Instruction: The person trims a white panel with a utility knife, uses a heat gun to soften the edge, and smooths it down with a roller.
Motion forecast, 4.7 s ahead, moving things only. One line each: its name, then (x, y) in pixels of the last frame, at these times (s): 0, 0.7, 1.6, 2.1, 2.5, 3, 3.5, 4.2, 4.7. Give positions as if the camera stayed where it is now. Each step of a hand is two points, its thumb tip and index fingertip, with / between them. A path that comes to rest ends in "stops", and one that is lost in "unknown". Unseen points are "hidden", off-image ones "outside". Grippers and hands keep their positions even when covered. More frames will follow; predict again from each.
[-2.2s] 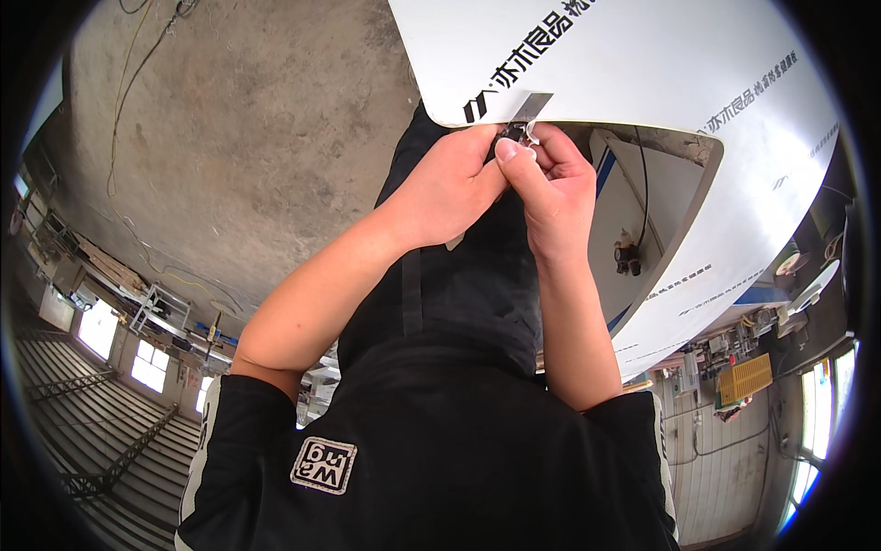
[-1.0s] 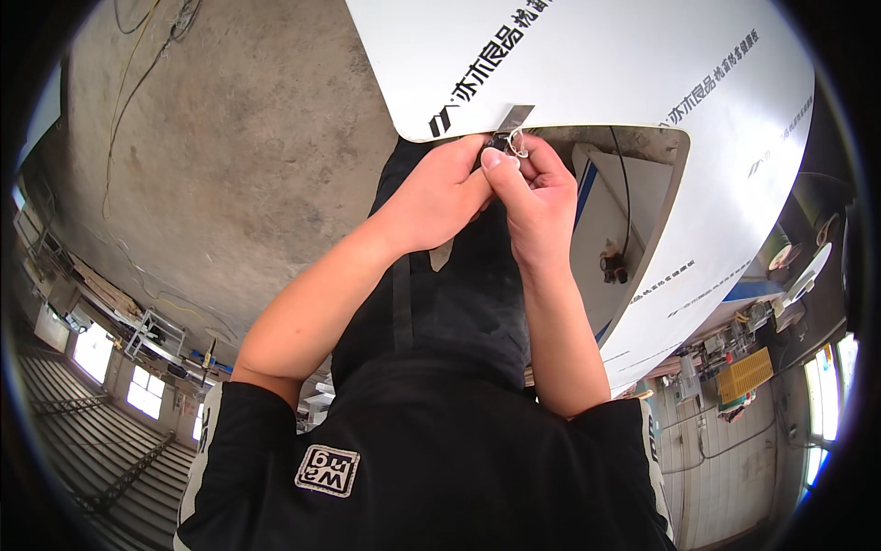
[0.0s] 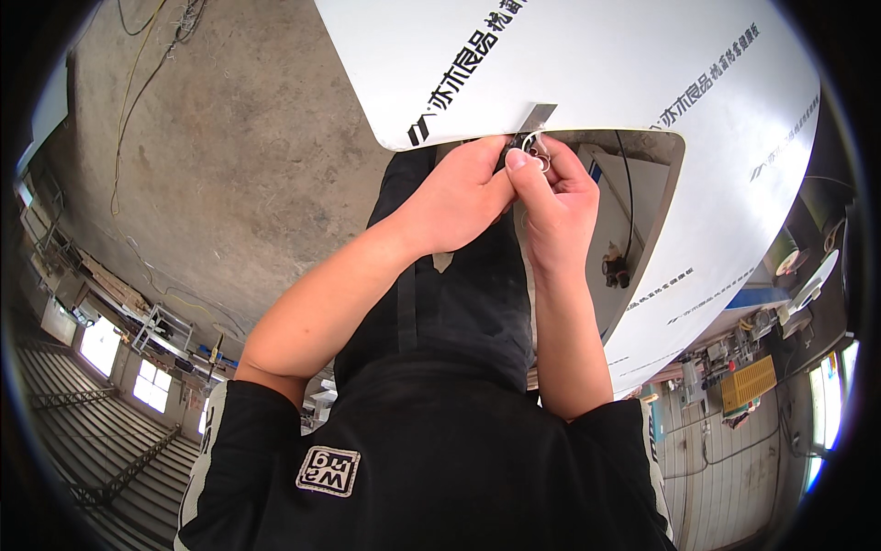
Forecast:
black utility knife: (519, 143) (537, 141) (571, 139) (594, 139) (608, 139) (623, 137) (640, 139) stops
left hand: (523, 167)/(522, 179) (551, 164)/(543, 181) (589, 159)/(578, 171) (615, 158)/(607, 170) (629, 156)/(620, 172) (643, 157)/(633, 167) (663, 160)/(651, 170) (632, 156)/(623, 158) (635, 160)/(626, 160)
right hand: (515, 154)/(516, 136) (534, 162)/(535, 134) (564, 167)/(575, 135) (586, 165)/(595, 134) (608, 163)/(611, 133) (621, 164)/(624, 133) (640, 162)/(635, 135) (650, 142)/(629, 129) (654, 143)/(638, 139)

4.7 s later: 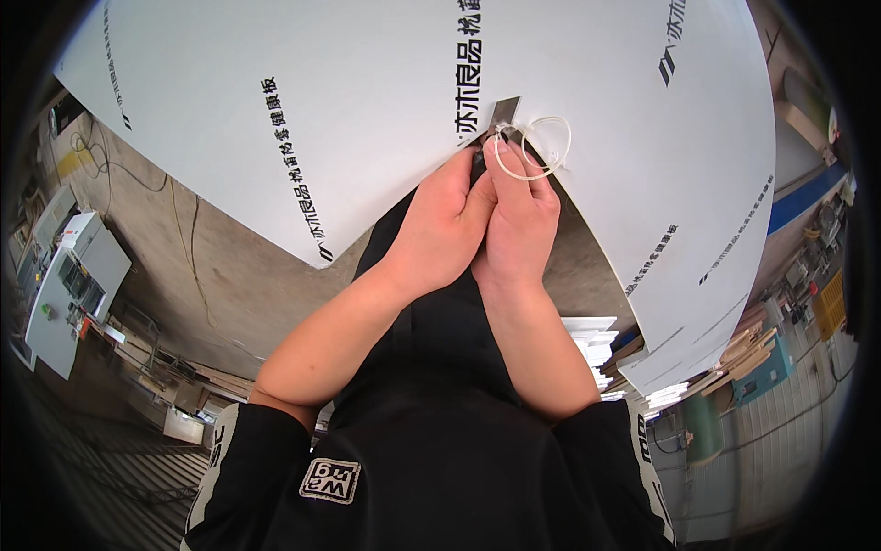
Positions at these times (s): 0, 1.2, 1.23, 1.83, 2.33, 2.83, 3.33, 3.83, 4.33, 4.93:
black utility knife: (486, 147) (424, 224) (423, 224) (435, 239) (497, 190) (501, 182) (500, 181) (500, 181) (497, 177) (493, 172)
left hand: (497, 170)/(502, 167) (438, 233)/(430, 238) (435, 236)/(428, 241) (436, 248)/(447, 247) (499, 220)/(487, 187) (496, 206)/(497, 179) (498, 206)/(498, 175) (498, 206)/(498, 176) (497, 202)/(498, 175) (493, 196)/(495, 173)
right hand: (500, 141)/(484, 148) (505, 184)/(510, 162) (505, 180)/(509, 156) (494, 158)/(484, 145) (515, 180)/(498, 174) (526, 163)/(506, 156) (528, 159)/(508, 153) (530, 160)/(508, 152) (526, 154)/(506, 144) (520, 147)/(499, 140)

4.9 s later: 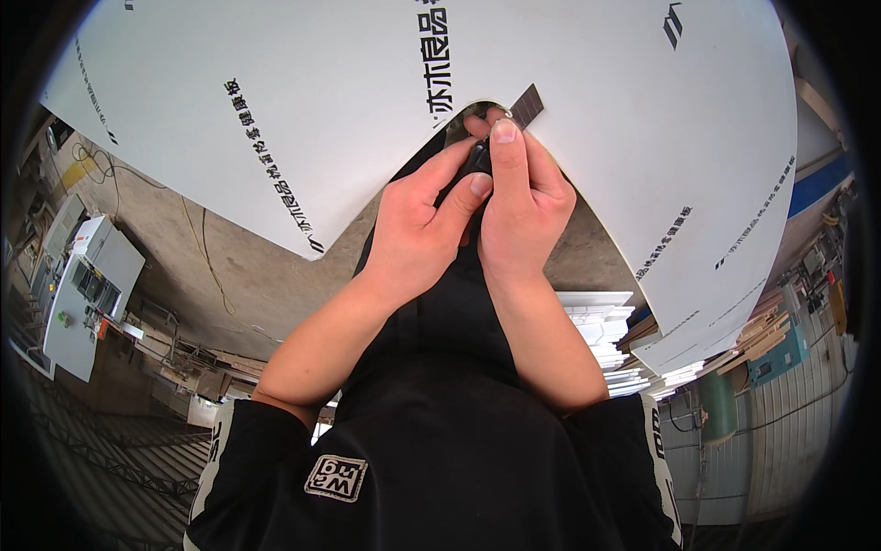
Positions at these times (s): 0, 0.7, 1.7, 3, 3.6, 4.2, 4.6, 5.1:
black utility knife: (482, 153) (467, 144) (436, 208) (480, 150) (481, 148) (477, 147) (468, 145) (478, 144)
left hand: (483, 179)/(487, 153) (474, 169)/(477, 140) (434, 227)/(447, 200) (482, 177)/(482, 151) (486, 173)/(488, 155) (485, 172)/(485, 149) (477, 169)/(479, 142) (483, 172)/(486, 142)
right hand: (508, 124)/(486, 118) (490, 116)/(470, 113) (515, 115)/(467, 127) (507, 126)/(481, 134) (506, 123)/(479, 135) (501, 121)/(475, 129) (496, 117)/(469, 129) (503, 118)/(484, 156)

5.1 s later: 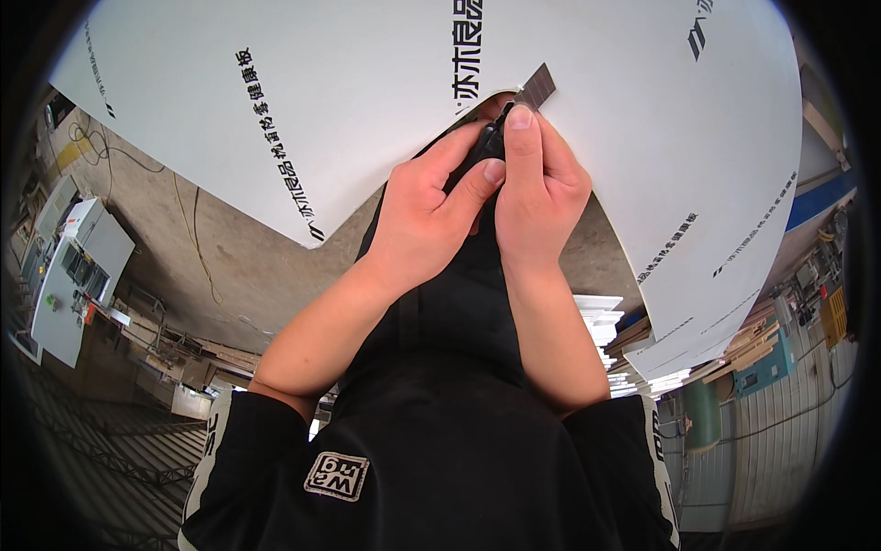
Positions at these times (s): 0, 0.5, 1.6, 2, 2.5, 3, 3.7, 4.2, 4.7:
black utility knife: (496, 136) (498, 139) (494, 139) (489, 141) (483, 144) (469, 187) (433, 260) (449, 278) (354, 262)
left hand: (500, 165)/(501, 136) (501, 168)/(502, 136) (501, 165)/(500, 140) (498, 165)/(496, 139) (493, 167)/(493, 141) (471, 215)/(470, 184) (440, 279)/(440, 257) (452, 299)/(454, 278) (379, 280)/(353, 249)
right hand: (525, 112)/(502, 149) (528, 114)/(506, 157) (517, 113)/(491, 118) (512, 112)/(486, 119) (505, 114)/(481, 123) (464, 163)/(461, 158) (526, 101)/(535, 93) (529, 91)/(542, 89) (516, 262)/(519, 238)

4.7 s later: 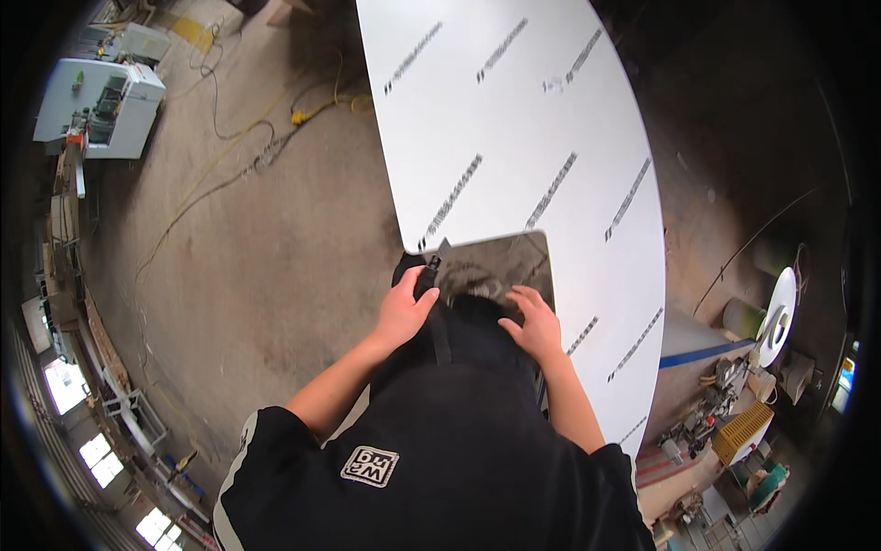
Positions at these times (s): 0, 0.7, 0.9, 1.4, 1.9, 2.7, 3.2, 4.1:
black utility knife: (429, 271) (458, 114) (458, 114) (458, 114) (458, 114) (458, 114) (458, 114) hidden
orange heat gun: hidden outside outside outside outside outside (348, 120) (435, 332)
small yellow hand roller: hidden outside outside outside outside outside (401, 245) (477, 307)
left hand: (435, 289)/(426, 269) (454, 111)/(461, 90) (393, 77)/(399, 65) outside outside (314, 10)/outside (333, 162)/(342, 138) (393, 359)/(412, 319)
right hand: (504, 316)/(511, 303) (451, 242)/(458, 247) (437, 224)/(442, 246) (439, 134)/(439, 147) outside (381, 18)/(392, 22) (386, 254)/(395, 259) (460, 325)/(467, 321)

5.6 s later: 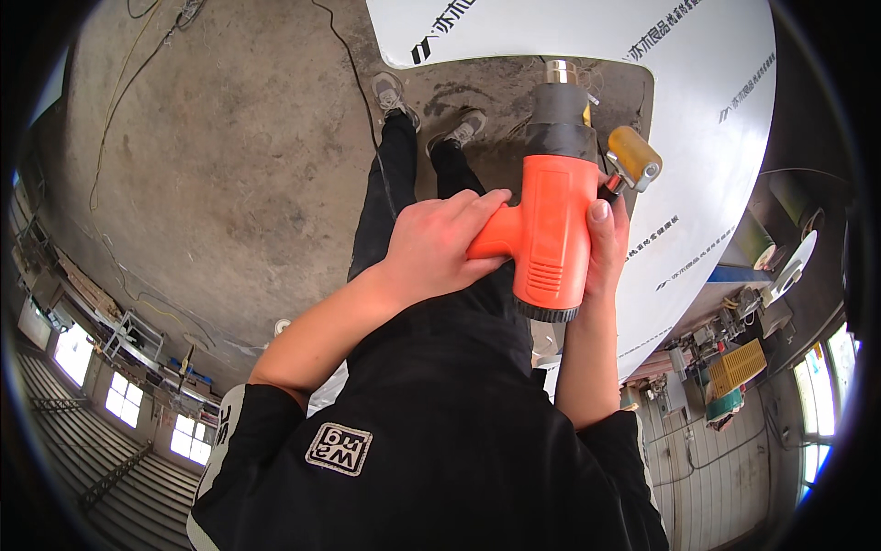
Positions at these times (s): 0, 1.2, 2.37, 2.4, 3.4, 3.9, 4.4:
orange heat gun: (555, 207) (467, 211) (565, 206) (562, 205) (494, 211) (575, 203) (481, 212)
small yellow hand roller: (626, 171) (537, 157) (640, 170) (635, 168) (572, 160) (649, 169) (560, 152)
left hand: (493, 259)/(504, 195) (441, 273)/(434, 210) (502, 264)/(510, 197) (499, 264)/(507, 197) (456, 279)/(455, 212) (509, 263)/(520, 195) (449, 281)/(446, 211)
right hand: (594, 201)/(579, 171) (501, 200)/(500, 166) (610, 197)/(588, 170) (606, 197)/(585, 170) (531, 205)/(529, 170) (620, 199)/(597, 171) (522, 202)/(521, 167)

